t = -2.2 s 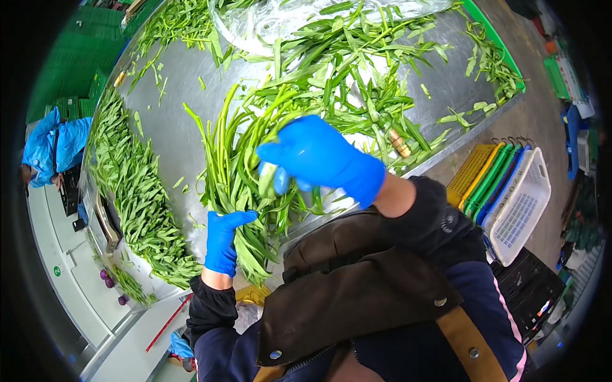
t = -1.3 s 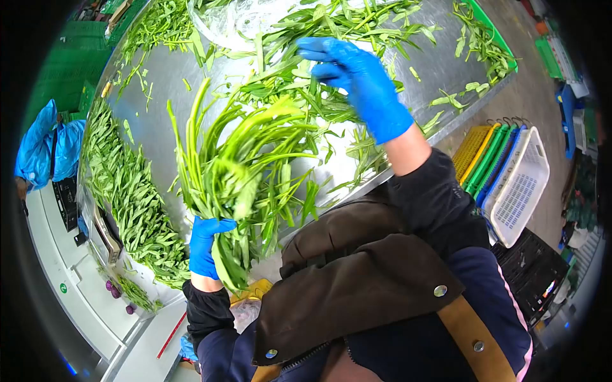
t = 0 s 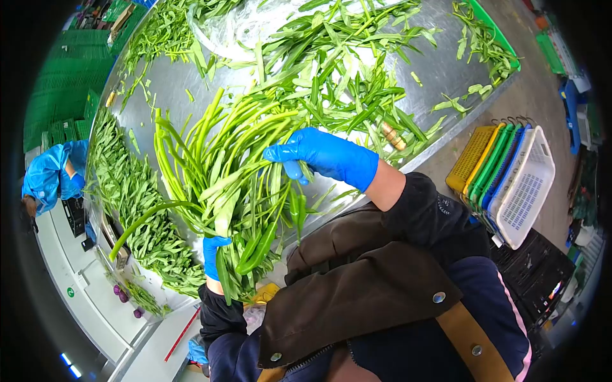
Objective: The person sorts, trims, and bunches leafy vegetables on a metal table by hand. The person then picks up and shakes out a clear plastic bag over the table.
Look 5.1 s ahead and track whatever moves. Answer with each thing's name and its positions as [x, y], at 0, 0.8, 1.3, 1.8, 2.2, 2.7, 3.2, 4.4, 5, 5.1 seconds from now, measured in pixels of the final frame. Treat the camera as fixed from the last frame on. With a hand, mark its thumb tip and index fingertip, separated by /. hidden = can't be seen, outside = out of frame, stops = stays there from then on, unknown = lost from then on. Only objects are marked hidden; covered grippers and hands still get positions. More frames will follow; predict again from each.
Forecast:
large bunch of water spinach: [228, 186] [229, 185] [201, 195] [194, 202] [190, 203] [190, 200] [188, 207] [208, 220] [204, 230] [194, 233]
left hand: [224, 240]/[223, 209] [229, 239]/[226, 214] [209, 237]/[216, 218] [204, 241]/[212, 220] [203, 244]/[212, 225] [198, 248]/[210, 228] [190, 252]/[204, 228] [212, 264]/[214, 237] [211, 274]/[208, 256] [203, 275]/[201, 260]
right hand: [268, 154]/[285, 173] [267, 144]/[254, 113] [301, 133]/[299, 150] [338, 113]/[337, 108] [281, 209]/[248, 181] [274, 199]/[253, 169] [299, 168]/[294, 175] [259, 150]/[248, 159] [249, 128]/[244, 131] [252, 128]/[243, 125]

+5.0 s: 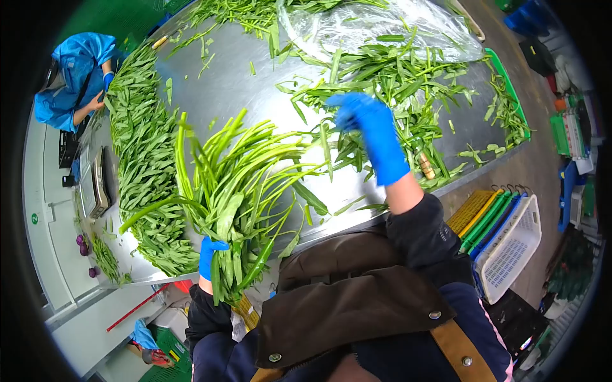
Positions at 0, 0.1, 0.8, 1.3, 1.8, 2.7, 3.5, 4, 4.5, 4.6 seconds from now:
large bunch of water spinach: [229, 196] [216, 195] [223, 128] [239, 137] [220, 130] [213, 148] [256, 170] [265, 178] [255, 162] [245, 131]
left hand: [221, 245]/[221, 225] [209, 244]/[211, 228] [209, 170]/[206, 148] [219, 164]/[208, 121] [249, 199]/[238, 181] [248, 173]/[241, 163] [263, 207]/[268, 199] [280, 228]/[278, 210] [249, 214]/[249, 199] [232, 201]/[232, 191]
right hand: [344, 106]/[333, 108] [338, 109]/[330, 104] [328, 114]/[323, 93] [310, 107]/[308, 84] [229, 89]/[222, 80] [242, 162]/[248, 142] [283, 199]/[278, 192] [295, 232]/[289, 216] [301, 193]/[296, 188] [310, 163]/[305, 160]

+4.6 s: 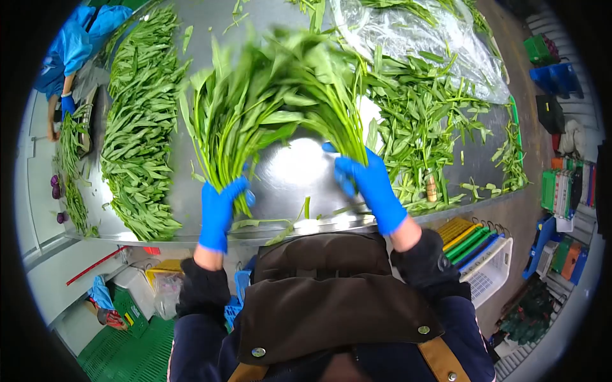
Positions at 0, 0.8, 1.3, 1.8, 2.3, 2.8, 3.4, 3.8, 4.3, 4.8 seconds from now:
large bunch of water spinach: [273, 105] [294, 109] [273, 74] [270, 69] [274, 99] [274, 102] [267, 113] [269, 115] [272, 116] [176, 51]
left hand: [237, 178]/[236, 166] [263, 151]/[268, 141] [199, 146]/[203, 138] [261, 127]/[266, 124] [283, 143]/[291, 135] [270, 155]/[292, 146] [270, 179]/[286, 162] [270, 183]/[285, 166] [271, 180]/[285, 165] [208, 121]/[202, 105]
right hand: [338, 160]/[329, 155] [303, 162]/[298, 158] [379, 121]/[371, 115] [286, 123]/[275, 123] [291, 146]/[309, 124] [330, 137]/[333, 116] [324, 82]/[322, 72] [298, 78]/[300, 69] [348, 42]/[355, 44] [347, 109]/[346, 99]

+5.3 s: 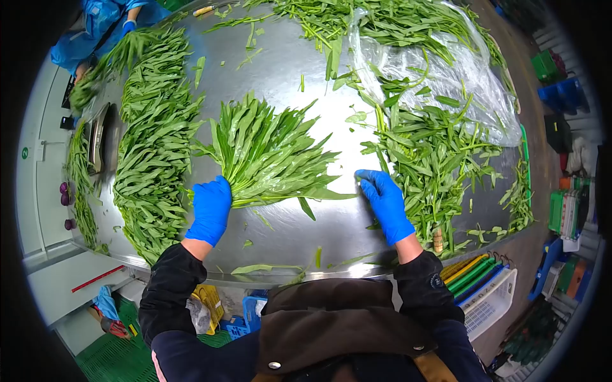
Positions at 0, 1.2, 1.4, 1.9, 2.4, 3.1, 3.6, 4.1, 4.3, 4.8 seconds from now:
large bunch of water spinach: [260, 160] [261, 165] [262, 163] [262, 160] [258, 140] [287, 169] [287, 172] [291, 170] [295, 168] [290, 139]
left hand: [217, 192]/[217, 183] [216, 196]/[218, 180] [216, 197]/[219, 180] [214, 195]/[217, 180] [202, 192]/[204, 165] [286, 233]/[299, 214] [287, 234]/[297, 219] [287, 236]/[296, 220] [290, 239]/[299, 220] [229, 213]/[221, 178]
right hand: [364, 184]/[363, 175] [286, 105]/[287, 100] [315, 93]/[314, 89] [369, 166]/[368, 152] [374, 182]/[369, 172] [337, 229]/[330, 221] [307, 234]/[287, 215] [273, 206]/[243, 204] [274, 205]/[247, 205] [271, 151]/[257, 125]

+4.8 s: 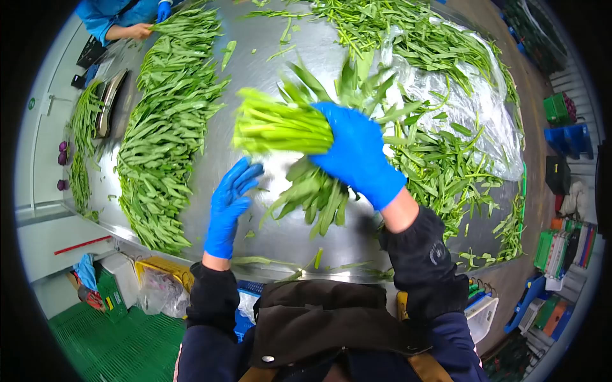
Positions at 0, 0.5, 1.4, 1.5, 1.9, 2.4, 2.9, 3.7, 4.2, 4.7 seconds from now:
large bunch of water spinach: [316, 138] [226, 213] [148, 192] [146, 197] [151, 200] stops
small handful of water spinach stalks: hidden hidden hidden hidden hidden hidden hidden [491, 172] [482, 139] [454, 74]
left hand: [249, 200]/[242, 164] [177, 203]/[189, 172] [114, 184]/[122, 182] [115, 184]/[123, 183] [124, 214]/[111, 208] [261, 264]/[247, 249] [322, 253]/[328, 238] [475, 178]/[482, 162] [493, 139]/[494, 123] [456, 80]/[454, 70]
right hand: [308, 147]/[301, 119] [224, 243]/[211, 175] [267, 200]/[261, 184] [256, 192]/[244, 170] [240, 217]/[233, 211] [287, 269]/[286, 266] [388, 265]/[390, 254] [486, 205]/[484, 197] [485, 140]/[482, 135] [465, 83]/[468, 76]

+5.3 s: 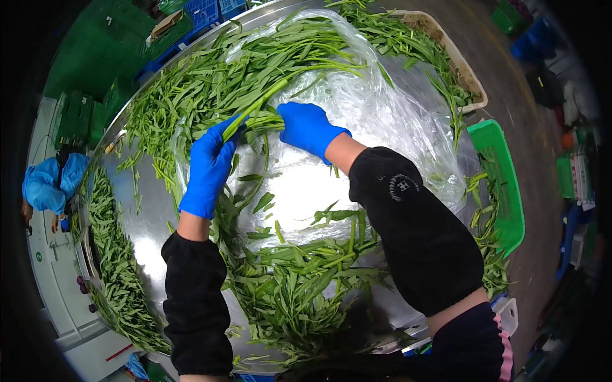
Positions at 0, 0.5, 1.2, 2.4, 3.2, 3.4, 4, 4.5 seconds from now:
small handful of water spinach stalks: [244, 119] [239, 114] [134, 205] [168, 238] [140, 328] [139, 346] [174, 353] [200, 324]
leafy bunch of water spinach: [273, 62] [273, 62] [273, 62] [266, 72] [170, 38] [169, 263] [189, 301] [189, 301]
clear plastic bag: [330, 153] [330, 153] [330, 153] [330, 153] [330, 153] [330, 153] [281, 191] [321, 151]
left hand: [231, 141]/[237, 116] [228, 125]/[227, 106] [129, 197]/[127, 189] [153, 221]/[159, 213] [133, 331]/[124, 321] [130, 345]/[122, 337] [172, 359]/[160, 349] [215, 324]/[202, 314]
right hand: [284, 134]/[283, 116] [302, 131]/[295, 111] [267, 153]/[264, 151] [310, 63]/[304, 47] [240, 167]/[259, 32] [187, 323]/[170, 309] [242, 296]/[218, 278] [324, 137]/[296, 113]

